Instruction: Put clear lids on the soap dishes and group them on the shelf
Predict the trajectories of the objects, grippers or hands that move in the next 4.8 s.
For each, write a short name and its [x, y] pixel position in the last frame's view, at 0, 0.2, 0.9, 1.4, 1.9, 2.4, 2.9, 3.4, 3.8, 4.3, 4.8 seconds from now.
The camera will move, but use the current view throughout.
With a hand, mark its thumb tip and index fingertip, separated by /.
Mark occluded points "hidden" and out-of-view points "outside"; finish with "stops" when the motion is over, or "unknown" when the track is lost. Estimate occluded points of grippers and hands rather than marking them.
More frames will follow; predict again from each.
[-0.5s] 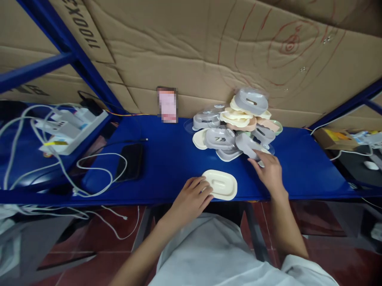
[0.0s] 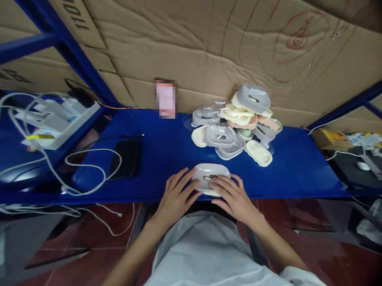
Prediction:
gray slotted soap dish: [211, 178] [208, 178] [204, 177] [203, 175] [206, 182] [204, 180] [195, 184] [163, 166] [158, 149] stops
clear lid with sticker: hidden hidden [239, 142] [241, 156] [207, 178] [204, 177] [195, 182] [162, 165] [157, 147] stops
gray slotted soap dish: [221, 136] [221, 136] [221, 136] [221, 136] [221, 136] [221, 136] [221, 136] [199, 151] [205, 172] [201, 175] [206, 175]
cream soap dish base: [258, 153] [258, 153] [258, 153] [258, 153] [258, 153] [258, 153] [258, 153] [258, 153] [258, 153] [257, 163] [214, 189]
left hand: [198, 191]/[201, 182] [197, 192]/[201, 183] [196, 190]/[196, 184] [196, 188]/[194, 167] [197, 191]/[188, 160] [197, 194]/[199, 171] [189, 198]/[188, 177] [164, 180]/[153, 163] [191, 186]/[195, 172] [190, 189]/[195, 182] [197, 191]/[202, 184]
right hand: [214, 197]/[209, 185] [212, 195]/[207, 186] [232, 145]/[236, 132] [247, 170]/[249, 158] [227, 199]/[224, 191] [217, 194]/[213, 182] [217, 195]/[211, 181] [201, 170]/[198, 161] [235, 177]/[229, 168] [258, 174]/[256, 170] [223, 194]/[223, 184]

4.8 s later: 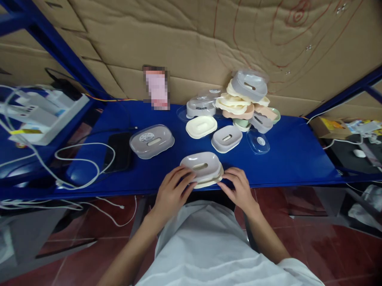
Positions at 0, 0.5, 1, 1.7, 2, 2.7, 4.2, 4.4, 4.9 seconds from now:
gray slotted soap dish: [201, 166] [199, 169] [199, 173] [194, 174] [193, 175] [184, 172] [157, 145] stops
clear lid with sticker: [258, 141] [258, 143] [258, 151] [225, 159] [194, 173] [184, 171] [156, 142] stops
gray slotted soap dish: [227, 138] [227, 138] [227, 138] [227, 138] [227, 138] [227, 138] [206, 167] [197, 169] [198, 169]
cream soap dish base: hidden hidden hidden hidden hidden hidden [190, 176] [196, 182] hidden
left hand: [193, 182]/[197, 175] [194, 185]/[197, 179] [192, 188]/[193, 184] [187, 189]/[180, 162] [188, 189]/[182, 161] [177, 185]/[174, 168] [187, 184]/[190, 174] [188, 184]/[194, 175] [188, 184]/[193, 178]
right hand: [218, 184]/[218, 175] [242, 163]/[248, 151] [251, 161]/[264, 152] [234, 174]/[231, 159] [210, 188]/[204, 169] [213, 182]/[212, 162] [205, 182]/[200, 172] [202, 185]/[191, 179] [215, 108]/[211, 92]

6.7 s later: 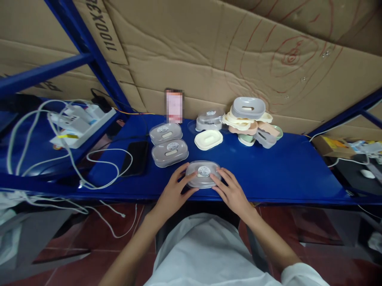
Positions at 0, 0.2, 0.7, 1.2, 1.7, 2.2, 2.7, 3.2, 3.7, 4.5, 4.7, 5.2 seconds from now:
gray slotted soap dish: [203, 176] [203, 176] [203, 175] [199, 176] [198, 177] [196, 174] [198, 171] [198, 170] [200, 172] [198, 172] [183, 175] [168, 167]
clear lid with sticker: [203, 173] [203, 174] [203, 173] [199, 174] [198, 176] [196, 173] [196, 171] [198, 171] [200, 172] [198, 171] [182, 175] [168, 167]
cream soap dish base: [208, 140] [208, 140] [208, 140] [208, 140] [208, 140] [208, 140] [208, 140] [208, 140] [208, 140] [208, 140] [208, 140] [217, 158]
left hand: [195, 187]/[197, 173] [195, 188]/[195, 174] [196, 187]/[196, 174] [192, 188]/[193, 175] [190, 190]/[189, 175] [189, 187]/[186, 174] [191, 187]/[188, 169] [189, 182]/[188, 168] [191, 183]/[189, 169] [191, 185]/[187, 170] [178, 188]/[170, 174] [194, 184]/[200, 173]
right hand: [216, 188]/[210, 175] [219, 188]/[209, 178] [219, 187]/[211, 176] [216, 188]/[209, 176] [209, 190]/[206, 171] [207, 186]/[203, 169] [209, 183]/[205, 165] [209, 182]/[204, 166] [212, 187]/[207, 169] [210, 187]/[207, 166] [212, 172]/[209, 152] [220, 168]/[215, 162]

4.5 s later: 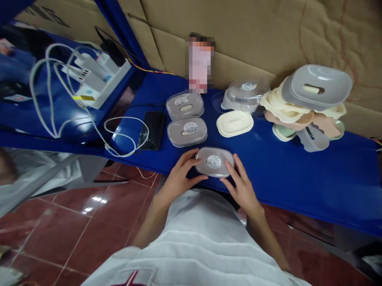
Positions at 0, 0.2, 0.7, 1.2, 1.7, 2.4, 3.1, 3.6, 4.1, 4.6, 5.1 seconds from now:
gray slotted soap dish: [214, 162] [197, 162] [184, 150] stops
clear lid with sticker: [214, 161] [197, 161] [184, 149] stops
cream soap dish base: [235, 123] [235, 123] [239, 150] [237, 166] [229, 164] hidden hidden hidden hidden hidden hidden
gray slotted soap dish: [319, 86] [319, 86] [319, 86] [305, 87] [250, 157] [235, 159] [234, 161] [236, 162] [236, 164] [238, 166] [177, 90]
clear lid with sticker: [245, 92] [245, 92] [245, 92] [245, 92] [245, 92] [245, 92] [254, 125] [237, 161] [237, 164] [239, 165] [177, 87]
cream soap dish base: hidden hidden hidden hidden [278, 96] [274, 144] [270, 147] stops
left hand: [204, 176]/[202, 161] [191, 175]/[184, 161] [207, 177]/[216, 172] [226, 176]/[231, 172] [221, 173]/[232, 160] [224, 171]/[230, 164] [224, 173]/[227, 159] [223, 172]/[230, 153] [224, 174]/[229, 155] [222, 176]/[230, 158] [175, 105]/[157, 80]
right hand: [223, 180]/[226, 162] [229, 166]/[232, 146] [239, 164]/[235, 157] [298, 128]/[305, 109] [258, 171]/[253, 166] [262, 160]/[265, 144] [259, 142]/[264, 127] [242, 177]/[242, 162] [242, 180]/[242, 167] [248, 182]/[265, 163] [256, 165]/[263, 152]

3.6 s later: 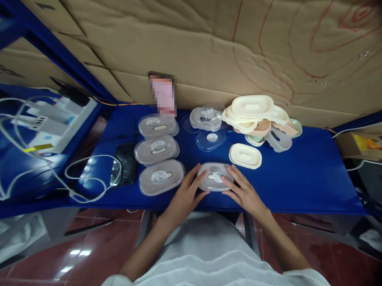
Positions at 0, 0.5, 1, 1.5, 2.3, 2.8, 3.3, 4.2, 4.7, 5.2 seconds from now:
gray slotted soap dish: [215, 177] [218, 180] [218, 182] [144, 122] [150, 121] stops
clear lid with sticker: [216, 176] [216, 179] [218, 181] [143, 119] [149, 118] stops
cream soap dish base: [245, 156] [245, 156] [245, 156] [244, 156] [226, 172] [217, 180] [214, 178] hidden hidden hidden
gray slotted soap dish: [278, 139] [278, 139] [278, 139] [278, 139] [278, 139] [278, 139] [278, 138] [214, 175] [213, 179] [214, 178]
clear lid with sticker: [211, 139] [211, 139] [211, 139] [211, 139] [211, 139] [211, 139] [211, 139] [211, 139] [211, 139] [219, 155]
cream soap dish base: [252, 106] [252, 106] [252, 106] [252, 106] [252, 106] [259, 123] [256, 170] stops
left hand: [205, 190]/[207, 171] [207, 193]/[207, 173] [205, 195]/[207, 177] [143, 136]/[120, 117] [216, 198]/[224, 186] [210, 192]/[214, 188] [209, 192]/[212, 188] [205, 188]/[211, 173] [208, 192]/[210, 183] [209, 191]/[199, 169]
right hand: [225, 191]/[220, 178] [226, 194]/[221, 182] [231, 195]/[240, 174] [236, 175]/[239, 161] [238, 155]/[234, 140] [259, 144]/[256, 136] [273, 156]/[274, 147] [223, 190]/[217, 182] [228, 156]/[216, 145] [224, 170]/[220, 152]

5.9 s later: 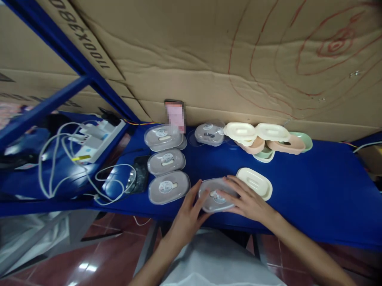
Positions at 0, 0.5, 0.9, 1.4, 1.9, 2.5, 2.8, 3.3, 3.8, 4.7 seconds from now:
gray slotted soap dish: [217, 195] [161, 161] stops
clear lid with sticker: [217, 194] [161, 158] stops
cream soap dish base: [255, 184] [253, 188] [231, 183] [230, 186] [223, 204] hidden hidden hidden hidden hidden
pink slotted soap dish: [287, 144] [287, 144] [287, 144] [286, 149] [225, 189] [222, 193] [214, 190] [214, 186] [216, 192] [215, 196]
clear lid with sticker: [210, 132] [210, 132] [210, 132] [210, 132] [210, 132] [210, 132] [208, 132] [230, 163] [232, 161] [223, 192]
left hand: [206, 207]/[208, 188] [158, 175]/[146, 156] [152, 180]/[137, 160] [218, 199]/[224, 193] [213, 204]/[219, 195] [213, 205]/[219, 199] [210, 202]/[212, 194] [211, 199]/[210, 181] [212, 207]/[212, 194] [213, 209]/[208, 181]
right hand: [224, 208]/[215, 189] [228, 184]/[226, 165] [244, 180]/[240, 166] [290, 158]/[287, 153] [231, 206]/[226, 200] [233, 174]/[226, 164] [214, 138]/[211, 126] [242, 183]/[242, 172] [243, 173]/[239, 169] [231, 206]/[226, 187]

